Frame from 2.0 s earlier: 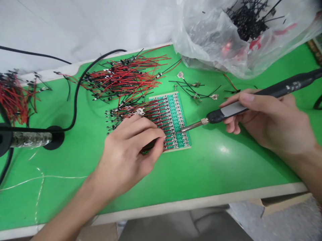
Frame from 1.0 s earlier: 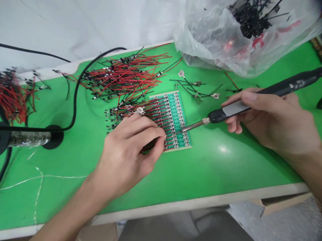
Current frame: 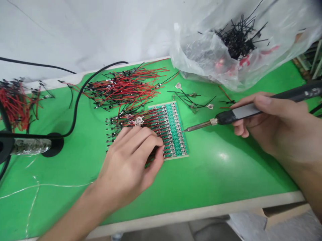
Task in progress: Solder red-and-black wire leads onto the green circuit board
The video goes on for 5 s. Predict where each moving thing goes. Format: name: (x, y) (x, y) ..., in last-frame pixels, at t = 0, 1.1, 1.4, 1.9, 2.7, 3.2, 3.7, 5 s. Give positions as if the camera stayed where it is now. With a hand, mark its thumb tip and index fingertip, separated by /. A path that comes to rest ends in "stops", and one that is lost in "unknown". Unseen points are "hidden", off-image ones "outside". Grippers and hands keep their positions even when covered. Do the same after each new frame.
black soldering iron: (259, 106) (279, 100) (284, 106) (284, 117) (253, 112) (244, 115) (242, 115) (241, 114)
small metal contact with black lead: (174, 97) (174, 97) (177, 96) (182, 94) (158, 138) (156, 144) (160, 145) (164, 145)
left hand: (160, 149)/(163, 148) (160, 149)/(166, 146) (173, 103)/(175, 103) (177, 97)/(181, 104) (162, 148)/(159, 144) (146, 152)/(156, 148) (157, 154)/(165, 146) (162, 151)/(168, 148)
right hand: (249, 102)/(234, 108) (261, 96)/(247, 104) (262, 102)/(248, 111) (259, 118)/(245, 129) (234, 110)/(223, 118) (228, 112)/(219, 119) stops

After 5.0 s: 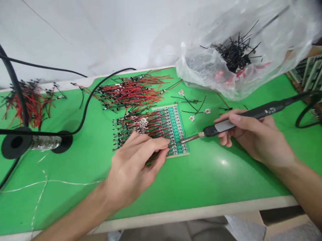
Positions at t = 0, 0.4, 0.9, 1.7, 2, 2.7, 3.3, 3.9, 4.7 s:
black soldering iron: (237, 120) (238, 120) (240, 120) (258, 123) (276, 122) (279, 131) (277, 125) (245, 124) (242, 121)
small metal contact with black lead: (207, 111) (207, 111) (207, 111) (207, 111) (207, 111) (207, 111) (171, 114) (160, 155) (152, 151)
left hand: (165, 151)/(171, 148) (166, 150)/(171, 142) (167, 151)/(171, 147) (167, 149)/(173, 150) (167, 151)/(173, 150) (185, 110)/(188, 113) (180, 120)/(175, 122) (162, 155)/(165, 155) (148, 158)/(156, 155)
right hand: (227, 117)/(219, 122) (226, 117)/(217, 122) (228, 118)/(218, 123) (247, 117)/(235, 122) (262, 117)/(249, 122) (254, 133)/(243, 140) (253, 126)/(240, 134) (232, 121)/(221, 129) (226, 118)/(219, 126)

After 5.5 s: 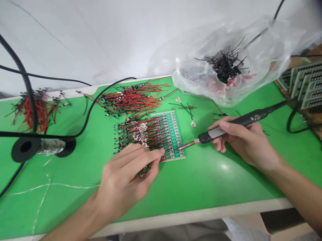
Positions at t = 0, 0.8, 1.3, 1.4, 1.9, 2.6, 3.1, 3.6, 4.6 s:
black soldering iron: (230, 127) (229, 128) (229, 128) (229, 128) (228, 128) (229, 128) (239, 128) (250, 131) (259, 139)
small metal contact with black lead: (193, 124) (193, 124) (193, 124) (193, 124) (193, 124) (193, 124) (193, 124) (193, 124) (197, 110)
left hand: (158, 161)/(165, 157) (158, 161)/(164, 160) (159, 162)/(166, 160) (159, 161)/(166, 159) (160, 161)/(165, 160) (159, 161)/(165, 160) (158, 160)/(163, 159) (160, 158)/(167, 156) (195, 110)/(198, 110)
right hand: (218, 125)/(211, 130) (218, 125)/(214, 131) (217, 125)/(212, 129) (218, 124)/(212, 130) (218, 125)/(211, 131) (219, 125)/(212, 130) (227, 124)/(220, 131) (235, 130)/(227, 138) (238, 144)/(230, 151)

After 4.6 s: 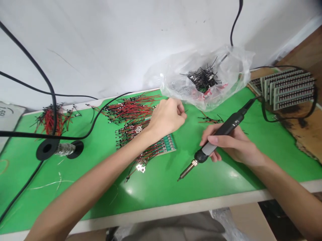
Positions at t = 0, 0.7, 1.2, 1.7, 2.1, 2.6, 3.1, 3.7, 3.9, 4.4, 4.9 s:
black soldering iron: (221, 135) (213, 125) (207, 125) stops
small metal contact with black lead: (183, 115) (149, 138) (148, 151) (154, 150) (157, 150) (158, 151) stops
left hand: (181, 116)/(184, 116) (149, 143)/(152, 136) (149, 153)/(146, 133) (151, 156)/(152, 142) (154, 156)/(156, 145) (154, 156)/(157, 149) (155, 156)/(158, 148) stops
right hand: (207, 139)/(203, 146) (202, 125)/(198, 130) (199, 124)/(195, 129) stops

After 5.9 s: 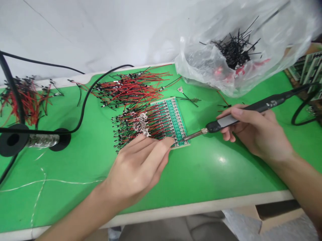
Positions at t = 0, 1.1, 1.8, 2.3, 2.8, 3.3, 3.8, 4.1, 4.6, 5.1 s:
black soldering iron: (241, 116) (250, 112) (248, 115) (243, 115) (245, 115) (242, 117) (242, 116) (242, 116) (247, 116) (261, 113)
right hand: (228, 112)/(222, 118) (239, 109)/(229, 116) (232, 111)/(224, 119) (229, 112)/(221, 119) (234, 112)/(225, 118) (230, 113)/(221, 119) (231, 112)/(222, 120) (230, 112)/(222, 119) (236, 113)/(226, 118) (247, 111)/(236, 116)

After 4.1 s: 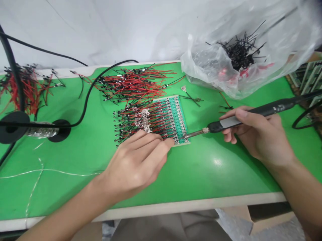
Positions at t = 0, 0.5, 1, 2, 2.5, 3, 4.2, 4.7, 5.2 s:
black soldering iron: (243, 117) (248, 117) (263, 115) (277, 118) (262, 118) (247, 118) (241, 118) stops
small metal contact with black lead: (184, 88) (184, 88) (184, 88) (192, 79) (176, 85) (160, 128) (165, 146) stops
left hand: (166, 151)/(173, 144) (164, 150)/(171, 144) (164, 149)/(172, 144) (187, 92)/(188, 97) (171, 84)/(175, 87) (156, 136)/(163, 130) (158, 153)/(164, 148) (157, 156)/(164, 150) (159, 157)/(165, 151)
right hand: (232, 113)/(224, 119) (238, 114)/(228, 118) (248, 112)/(237, 117) (255, 115)/(242, 124) (244, 116)/(234, 123) (233, 116)/(224, 122) (231, 115)/(221, 120) stops

